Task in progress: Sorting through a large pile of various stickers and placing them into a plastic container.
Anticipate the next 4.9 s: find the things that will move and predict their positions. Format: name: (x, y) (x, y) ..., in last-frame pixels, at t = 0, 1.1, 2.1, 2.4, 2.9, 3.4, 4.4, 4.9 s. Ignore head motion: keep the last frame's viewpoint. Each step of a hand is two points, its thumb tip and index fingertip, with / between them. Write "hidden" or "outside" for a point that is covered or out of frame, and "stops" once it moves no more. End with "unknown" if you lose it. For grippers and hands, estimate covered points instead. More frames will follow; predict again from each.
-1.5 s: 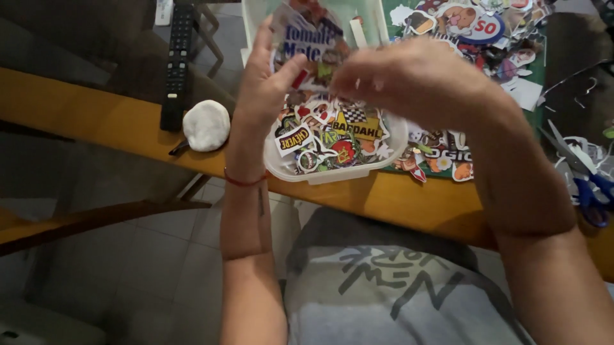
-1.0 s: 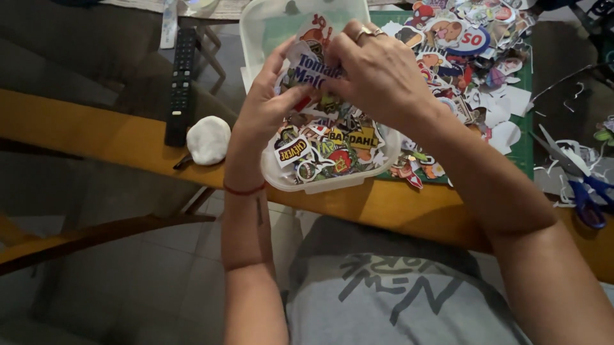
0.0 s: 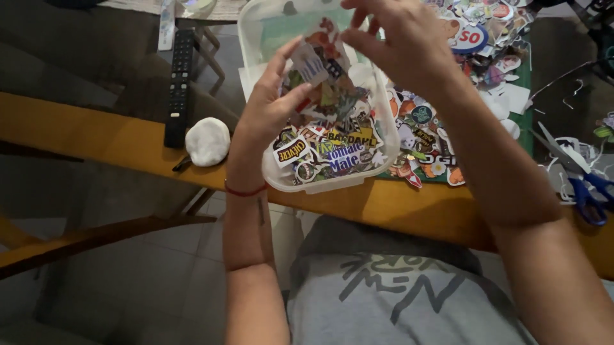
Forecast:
bunch of assorted stickers: (317, 69) (302, 64) (303, 66) (312, 77) (312, 77) (305, 69) (315, 80) (305, 71)
volleyball sticker: hidden hidden hidden hidden (354, 31) (375, 59) (354, 92) (345, 107)
brown cartoon sticker: hidden hidden hidden hidden (327, 50) (317, 39) (335, 52) (361, 74)
left hand: (310, 87)/(304, 39) (295, 72)/(278, 27) (298, 76)/(284, 27) (309, 85)/(304, 38) (307, 83)/(302, 38) (299, 81)/(287, 32) (309, 87)/(305, 39) (299, 80)/(290, 33)
right hand: (343, 33)/(346, 12) (342, 60)/(343, 56) (348, 56)/(348, 47) (340, 46)/(345, 47) (364, 16)/(370, 15) (386, 43)/(381, 42) (344, 45)/(348, 41) (364, 54)/(369, 52)

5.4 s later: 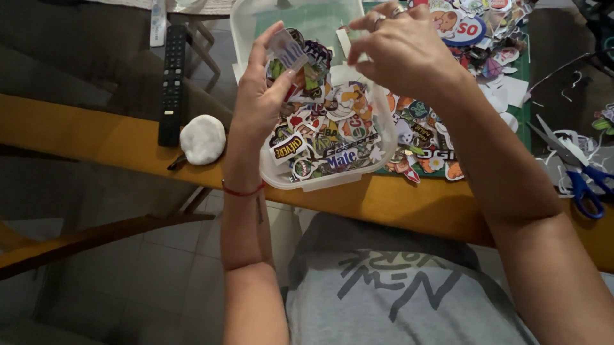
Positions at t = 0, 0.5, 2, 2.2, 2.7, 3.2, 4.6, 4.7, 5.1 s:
bunch of assorted stickers: (299, 65) (306, 71) (298, 70) (298, 70) (293, 67) (291, 65) (314, 84) (315, 82) (303, 82)
dark striped sticker: (318, 54) (326, 61) (358, 107) stops
black Rockstar sticker: hidden hidden hidden hidden hidden hidden (325, 57) (327, 58) (347, 75)
left hand: (294, 71)/(283, 24) (300, 77)/(295, 28) (289, 78)/(284, 30) (291, 78)/(286, 30) (285, 68)/(274, 23) (281, 65)/(265, 21) (311, 82)/(311, 35) (312, 83)/(313, 37) (294, 79)/(294, 38)
right hand: (356, 64)/(351, 61) (336, 60)/(342, 54) (354, 79)/(351, 80) (348, 67)/(347, 67) (325, 72)/(335, 58) (333, 60)/(329, 57) (333, 53)/(333, 41) (331, 52)/(332, 46) (363, 48)/(365, 46)

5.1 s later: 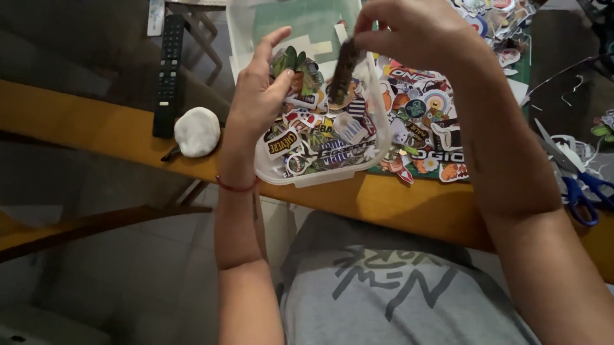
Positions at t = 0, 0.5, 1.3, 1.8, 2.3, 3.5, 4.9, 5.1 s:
bunch of assorted stickers: (297, 77) (302, 78) (299, 79) (299, 74) (294, 74) (289, 71) (277, 86) (264, 83)
black Rockstar sticker: (342, 72) (359, 118) stops
Tomate Mate sticker: hidden hidden hidden hidden (333, 86) (321, 98) stops
potted cactus sticker: (293, 65) (299, 67) (298, 70) (294, 65) (289, 65) (287, 60) (275, 73) (259, 70)
left hand: (288, 73)/(289, 31) (297, 74)/(296, 27) (292, 75)/(297, 31) (289, 71)/(293, 25) (283, 71)/(287, 29) (281, 65)/(279, 25) (270, 78)/(267, 33) (255, 77)/(249, 34)
right hand: (359, 44)/(362, 43) (331, 48)/(336, 48) (349, 57)/(351, 50) (332, 85)/(333, 78) (344, 82)/(356, 84) (305, 58)/(306, 58) (303, 69)/(311, 65) (322, 74)/(328, 75)

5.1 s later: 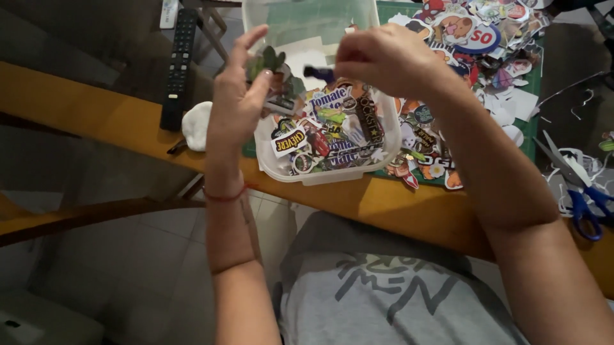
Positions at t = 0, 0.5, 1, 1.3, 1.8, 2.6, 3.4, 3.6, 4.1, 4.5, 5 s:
bunch of assorted stickers: (277, 80) (294, 73) (284, 71) (293, 71) (264, 68) (290, 66) (294, 67) (295, 71) (287, 73) (283, 69) (278, 65)
small dark blue sticker: (320, 74) (339, 124) (339, 124) (339, 124) hidden hidden hidden hidden hidden hidden hidden
small dog sticker: hidden hidden (307, 80) (318, 77) (319, 108) hidden hidden hidden hidden hidden hidden
round hamster sticker: hidden hidden hidden hidden hidden hidden hidden (323, 58) (325, 65) (320, 94) (317, 125)
potted cactus sticker: (273, 67) (296, 62) (280, 57) (290, 60) (265, 57) (293, 60) (301, 62) (303, 65) (294, 69) (289, 64) (282, 57)
left hand: (269, 73)/(266, 30) (291, 65)/(292, 27) (275, 62)/(275, 24) (284, 64)/(285, 24) (259, 61)/(253, 20) (283, 69)/(285, 28) (294, 64)/(292, 23) (296, 67)/(297, 29) (287, 67)/(290, 29) (282, 64)/(280, 26) (274, 57)/(269, 19)
right hand: (335, 74)/(341, 75) (324, 82)/(331, 81) (345, 102)/(351, 93) (330, 84)/(336, 84) (338, 100)/(337, 101) (325, 92)/(336, 92) (317, 66)/(323, 63) (329, 56)/(334, 54) (347, 62)/(351, 70) (332, 72)/(336, 79) (326, 70)/(318, 78)

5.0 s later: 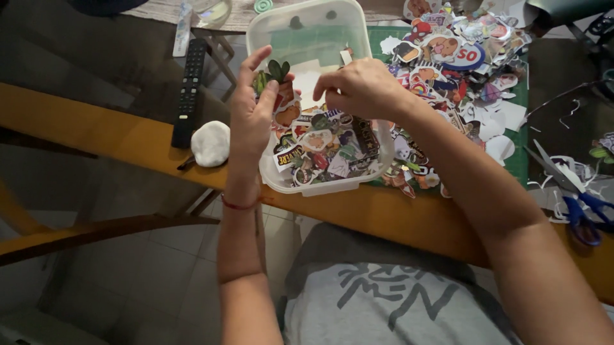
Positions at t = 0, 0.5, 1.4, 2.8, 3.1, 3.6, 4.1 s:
bunch of assorted stickers: (278, 88) (289, 89) (286, 95) (271, 92) (264, 90) (274, 95) (260, 91)
avocado sticker: hidden hidden hidden (296, 115) (292, 100) (296, 133) (296, 133)
potted cactus sticker: (281, 81) (295, 82) (290, 89) (275, 89) (269, 87) (283, 97) (309, 121)
left hand: (274, 81)/(269, 49) (286, 82)/(284, 47) (279, 95)/(282, 74) (263, 94)/(266, 74) (260, 94)/(260, 72) (274, 100)/(274, 79) (273, 95)/(276, 78)
right hand: (323, 91)/(316, 98) (305, 109)/(304, 110) (308, 95)/(313, 103) (312, 103)/(325, 116) (311, 96)/(315, 103) (308, 88)/(307, 103) (313, 110)/(319, 115)

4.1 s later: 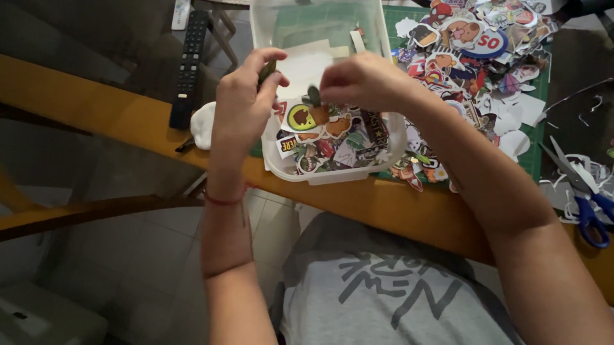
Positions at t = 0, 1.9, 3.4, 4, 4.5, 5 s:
sticker bunch with Marlboro logo: hidden hidden (465, 35) (468, 36) (485, 2) outside
left hand: (281, 77)/(285, 58) (306, 106)/(319, 86) (356, 148)/(361, 126) (356, 147)/(361, 123) (358, 148)/(363, 123) (336, 128)/(337, 91)
right hand: (321, 95)/(328, 100) (484, 23)/outside (442, 42)/(446, 3) (468, 26)/(460, 9) outside outside

